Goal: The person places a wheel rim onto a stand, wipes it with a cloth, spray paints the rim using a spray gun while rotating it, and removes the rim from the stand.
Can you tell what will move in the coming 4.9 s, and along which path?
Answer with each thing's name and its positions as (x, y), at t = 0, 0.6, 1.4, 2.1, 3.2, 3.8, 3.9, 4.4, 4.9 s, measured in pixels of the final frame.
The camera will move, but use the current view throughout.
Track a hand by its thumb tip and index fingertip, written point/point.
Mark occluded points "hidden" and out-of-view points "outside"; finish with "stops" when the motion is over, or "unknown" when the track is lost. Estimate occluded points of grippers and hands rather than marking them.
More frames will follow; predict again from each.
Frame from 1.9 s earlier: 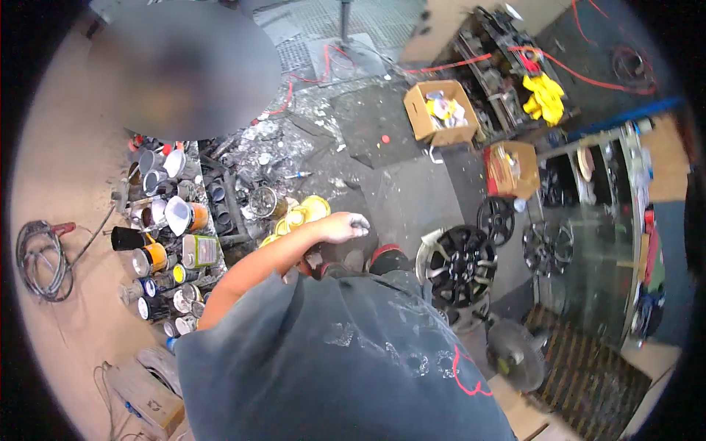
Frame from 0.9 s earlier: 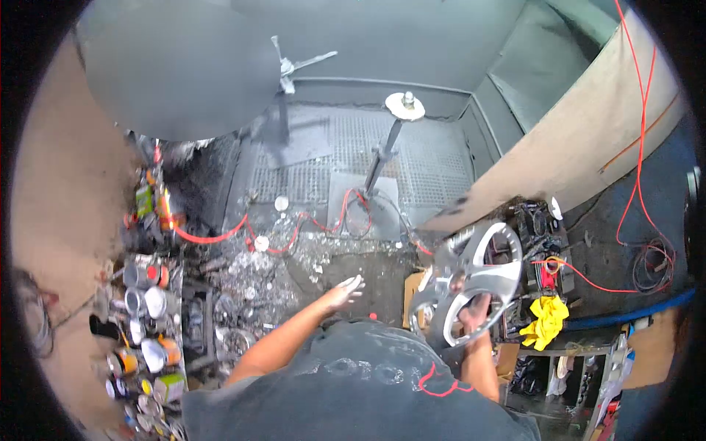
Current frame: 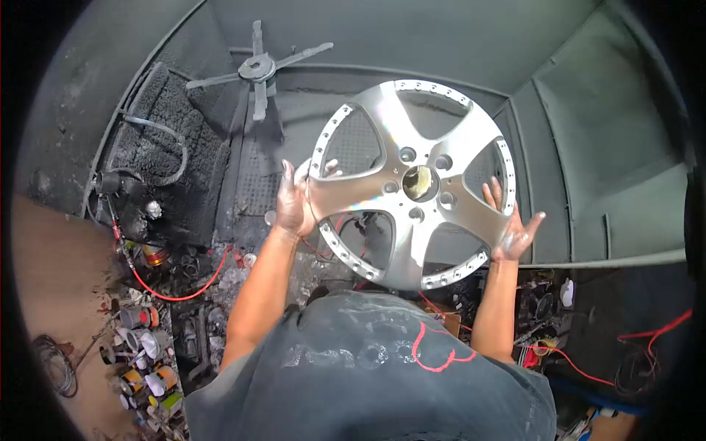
silver five-spoke wheel rim: (417, 183) (407, 176) stops
spray gun with metal cup and red hose: (109, 198) (109, 198) (109, 198) (124, 190) (487, 316) (471, 327) (472, 319) (385, 250) (381, 163)
left hand: (282, 159)/(327, 155) (307, 180)/(327, 189) (135, 266)/(131, 265) (124, 243)/(125, 245) (415, 355)/(421, 345) (432, 352)/(437, 348) (427, 347)/(433, 342) (322, 264)/(338, 260) (305, 213)/(321, 212)
right hand: (547, 213)/(506, 180) (498, 184)/(467, 178) (335, 325)/(338, 317) (287, 305)/(299, 296) (467, 313)/(466, 307) (450, 335)/(448, 321) (449, 328)/(447, 314) (382, 296)/(374, 282) (384, 223)/(381, 210)

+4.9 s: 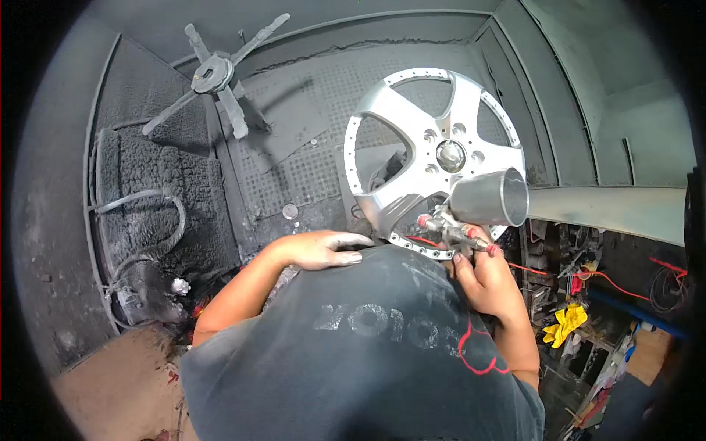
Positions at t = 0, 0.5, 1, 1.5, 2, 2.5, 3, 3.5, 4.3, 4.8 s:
silver five-spoke wheel rim: (445, 158) (443, 157) (448, 163) (459, 168) (453, 169) (450, 163) (440, 159) stops
spray gun with metal cup and red hose: (466, 225) (524, 161) (569, 236) (542, 277) (497, 286) (466, 262) (587, 214) (549, 283) (540, 253) (236, 303)
left hand: (361, 258)/(371, 241) (345, 120)/(362, 129) (363, 184)/(368, 187) (436, 280)/(441, 261) (413, 272)/(417, 249) (345, 213)/(341, 186) (363, 238)/(365, 230) (400, 298)/(398, 283) (353, 347)/(352, 333) (285, 361)/(267, 343)
right hand: (461, 260)/(453, 245) (507, 193)/(502, 183) (544, 251)/(539, 243) (523, 291)/(520, 278) (486, 299)/(483, 277) (461, 280)/(453, 261) (562, 225)/(559, 217) (530, 292)/(525, 287) (514, 263)/(511, 256) (230, 316)/(232, 299)

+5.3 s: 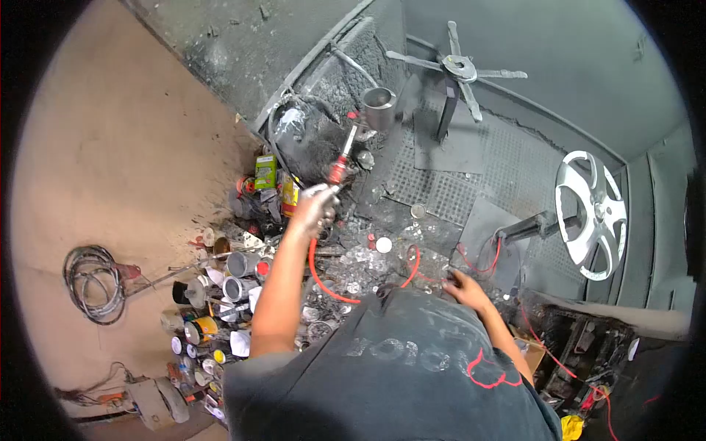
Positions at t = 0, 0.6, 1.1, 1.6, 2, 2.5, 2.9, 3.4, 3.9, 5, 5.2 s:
spray gun with metal cup and red hose: (357, 129) (315, 116) (398, 170) stops
yellow wiping cloth: (571, 428) (571, 428) (571, 428) (571, 428) (571, 428) (566, 436) (566, 436) (568, 435) (568, 435) (583, 356) (580, 345)
left hand: (337, 189)/(340, 190) (287, 168)/(294, 173) (373, 212)/(369, 202) (458, 324)/(462, 320) (492, 330)/(494, 321) (518, 337)/(520, 329) (489, 330)/(490, 322) (498, 336)/(498, 329) (481, 338)/(482, 332) (608, 347)/(603, 346) (605, 323)/(601, 323)
right hand: (445, 286)/(448, 274) (455, 326)/(457, 322) (456, 355)/(446, 364) (490, 379)/(486, 386) (542, 416)/(540, 419) (560, 437)/outside outside (569, 436)/outside (576, 428)/(576, 435) (583, 377)/(585, 368) (579, 370)/(580, 363)

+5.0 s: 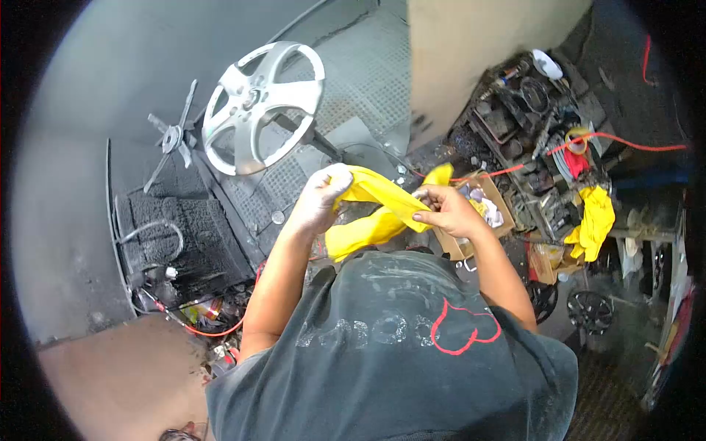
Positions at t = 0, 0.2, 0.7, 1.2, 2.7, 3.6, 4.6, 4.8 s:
yellow wiping cloth: (375, 204) (354, 203) (340, 197) (323, 189) (351, 195) (358, 171) (335, 183) (337, 180)
left hand: (349, 176)/(359, 176) (282, 185)/(297, 182) (285, 214)/(278, 203) (284, 193)/(293, 185) (308, 210)/(326, 201) (265, 214)/(269, 204) (255, 210)/(269, 197) (273, 207)/(288, 194)
right hand: (415, 219)/(410, 203) (404, 215)/(403, 205) (342, 177)/(335, 160) (356, 193)/(351, 170) (381, 161)/(385, 130) (453, 135)/(449, 123) (429, 137)/(428, 126) (382, 150)/(379, 139)

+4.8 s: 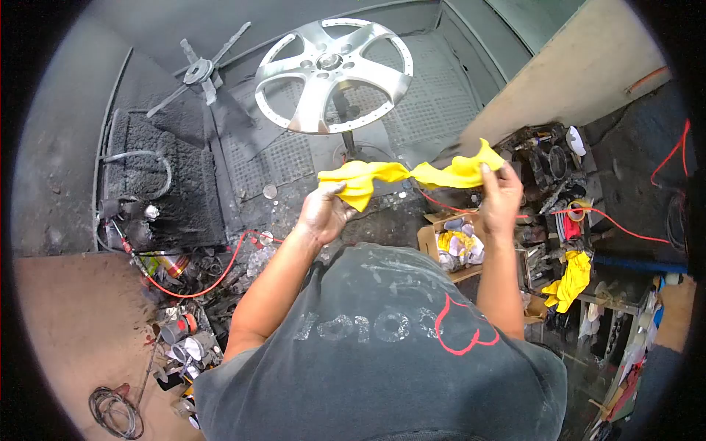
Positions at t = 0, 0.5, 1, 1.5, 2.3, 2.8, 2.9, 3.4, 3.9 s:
yellow wiping cloth: (409, 174) (380, 204) (391, 179) (417, 189) (397, 196) (398, 199) (403, 206) (438, 204) (488, 201)
left hand: (341, 176)/(356, 168) (380, 201)/(390, 193) (370, 162)/(387, 147) (393, 174)/(404, 171) (366, 170)/(396, 169) (379, 196)/(370, 175) (388, 201)/(382, 174) (419, 208)/(419, 195) (466, 218)/(467, 185)
right hand: (480, 166)/(479, 155) (406, 213)/(403, 170) (424, 199)/(412, 187) (452, 186)/(449, 178) (428, 177)/(422, 169) (422, 199)/(427, 179) (428, 199)/(436, 172) (460, 200)/(465, 192) (507, 198)/(496, 186)

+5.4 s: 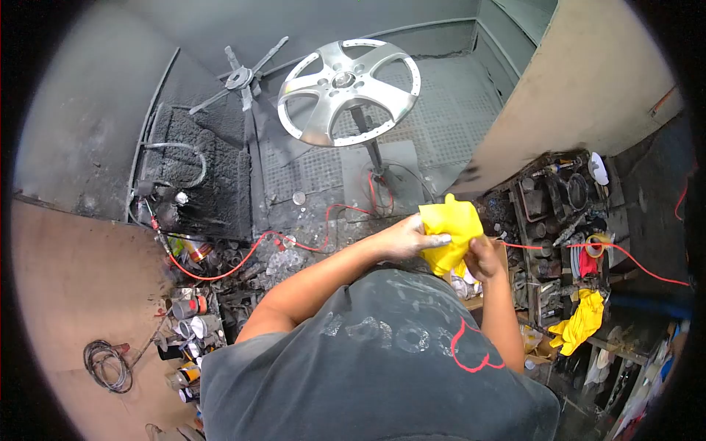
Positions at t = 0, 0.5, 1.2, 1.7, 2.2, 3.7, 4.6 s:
yellow wiping cloth: (449, 233) (464, 220) (397, 171) (305, 128) (318, 133) (363, 128) (409, 129)
left hand: (448, 237)/(458, 225) (427, 223)/(430, 215) (324, 186)/(333, 187) (286, 131)/(305, 125) (285, 131)/(298, 126) (294, 137)/(310, 133) (330, 145)/(350, 146)
right hand: (468, 241)/(460, 219) (470, 234)/(469, 211) (402, 174)/(399, 165) (313, 139)/(303, 127) (327, 143)/(315, 134) (382, 139)/(366, 122) (408, 123)/(411, 119)

